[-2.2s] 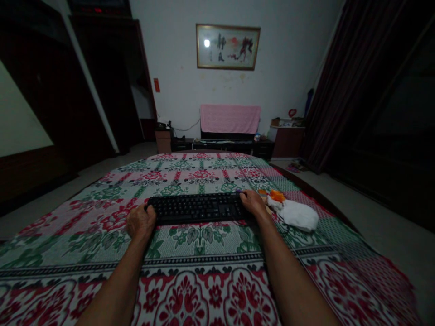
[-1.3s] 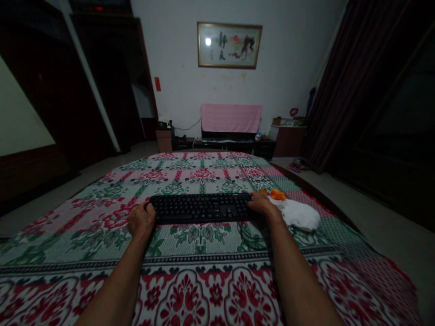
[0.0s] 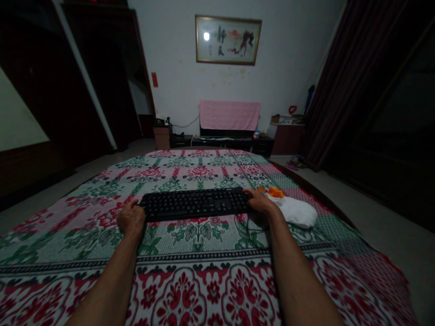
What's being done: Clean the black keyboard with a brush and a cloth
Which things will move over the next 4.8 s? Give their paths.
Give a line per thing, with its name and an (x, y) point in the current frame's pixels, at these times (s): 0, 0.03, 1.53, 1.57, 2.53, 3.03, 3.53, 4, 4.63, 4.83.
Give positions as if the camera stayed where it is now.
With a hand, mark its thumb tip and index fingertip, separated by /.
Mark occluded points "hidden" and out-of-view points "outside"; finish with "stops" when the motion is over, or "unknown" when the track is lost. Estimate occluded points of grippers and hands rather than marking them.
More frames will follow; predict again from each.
right hand: (252, 204)/(240, 192) (252, 204)/(240, 192) (246, 188)/(243, 181) (246, 188)/(243, 181) (243, 191)/(240, 187) (246, 193)/(244, 194) (244, 194)/(240, 191) (259, 196)/(256, 193) (261, 198)/(261, 193) (261, 192)/(260, 190)

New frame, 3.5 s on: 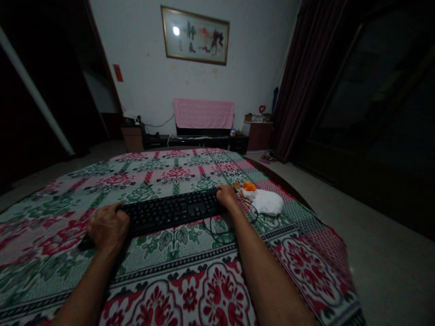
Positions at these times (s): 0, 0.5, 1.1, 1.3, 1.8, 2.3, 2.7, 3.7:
small wooden-handled brush: (239, 189) (238, 189) (236, 188) (234, 185) (210, 179) (213, 199) (218, 188) (214, 187)
left hand: (120, 213)/(121, 204) (137, 211)/(140, 204) (139, 211)/(142, 204) (139, 211)/(142, 204) (140, 212)/(143, 204) (140, 212)/(144, 205) (111, 216)/(111, 209) (113, 217)/(112, 209)
right hand: (220, 192)/(217, 189) (235, 192)/(232, 189) (236, 194)/(237, 189) (236, 187)/(235, 185) (211, 180)/(212, 181) (217, 206)/(215, 203) (224, 195)/(222, 199) (215, 193)/(215, 187)

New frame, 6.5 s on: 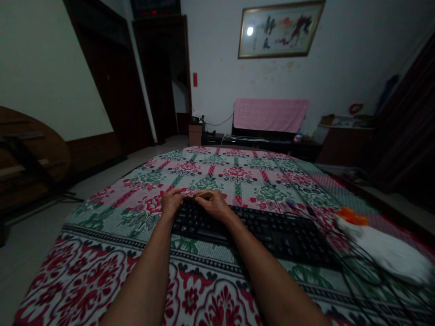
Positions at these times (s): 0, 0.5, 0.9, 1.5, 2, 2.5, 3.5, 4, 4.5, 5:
small wooden-handled brush: (198, 196) (198, 196) (213, 190) (212, 188) (218, 188) (221, 190) (222, 191) (223, 190) (194, 188) (189, 190)
left hand: (181, 197)/(183, 190) (181, 197)/(184, 190) (182, 197)/(184, 190) (183, 196)/(184, 190) (183, 196)/(184, 191) (184, 195)/(185, 191) (210, 201)/(212, 195) (218, 204)/(222, 192) (200, 194)/(202, 190) (194, 193)/(196, 190)
right hand: (198, 199)/(192, 197) (198, 197)/(193, 196) (211, 189)/(209, 190) (209, 188)/(206, 188) (216, 187)/(213, 186) (220, 187)/(217, 190) (221, 190)/(219, 191) (221, 194)/(218, 193) (230, 205)/(227, 202) (231, 207)/(227, 209)

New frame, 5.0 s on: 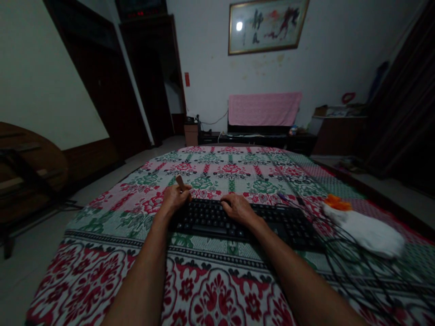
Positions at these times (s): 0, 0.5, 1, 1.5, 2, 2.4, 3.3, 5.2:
small wooden-handled brush: (184, 189) (185, 189) (188, 193) (182, 193) (183, 192) (182, 193) (180, 200) (185, 185)
right hand: (224, 202)/(221, 204) (221, 204)/(219, 203) (221, 205)/(219, 202) (217, 237)/(217, 201) (218, 238)/(213, 197) (213, 239)/(215, 200) (209, 230)/(212, 210) (210, 224)/(213, 210)

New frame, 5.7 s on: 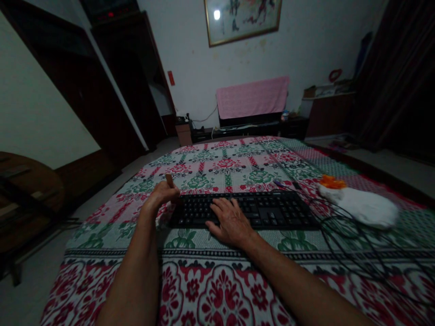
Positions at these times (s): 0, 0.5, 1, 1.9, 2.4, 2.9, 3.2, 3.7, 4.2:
small wooden-handled brush: (172, 188) (176, 188) (177, 188) (186, 188) (185, 188) (176, 187) (170, 187) (180, 187) (177, 188)
left hand: (177, 191)/(176, 191) (180, 190)/(179, 192) (184, 194)/(184, 196) (191, 191)/(191, 193) (192, 190)/(192, 192) unknown

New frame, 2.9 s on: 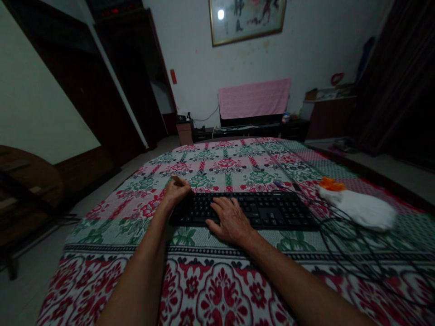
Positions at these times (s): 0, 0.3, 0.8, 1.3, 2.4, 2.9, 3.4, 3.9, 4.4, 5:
small wooden-handled brush: (176, 185) (170, 185) (181, 185) (178, 186) (175, 187) (188, 187) (186, 185) (174, 188) (168, 194) (170, 196)

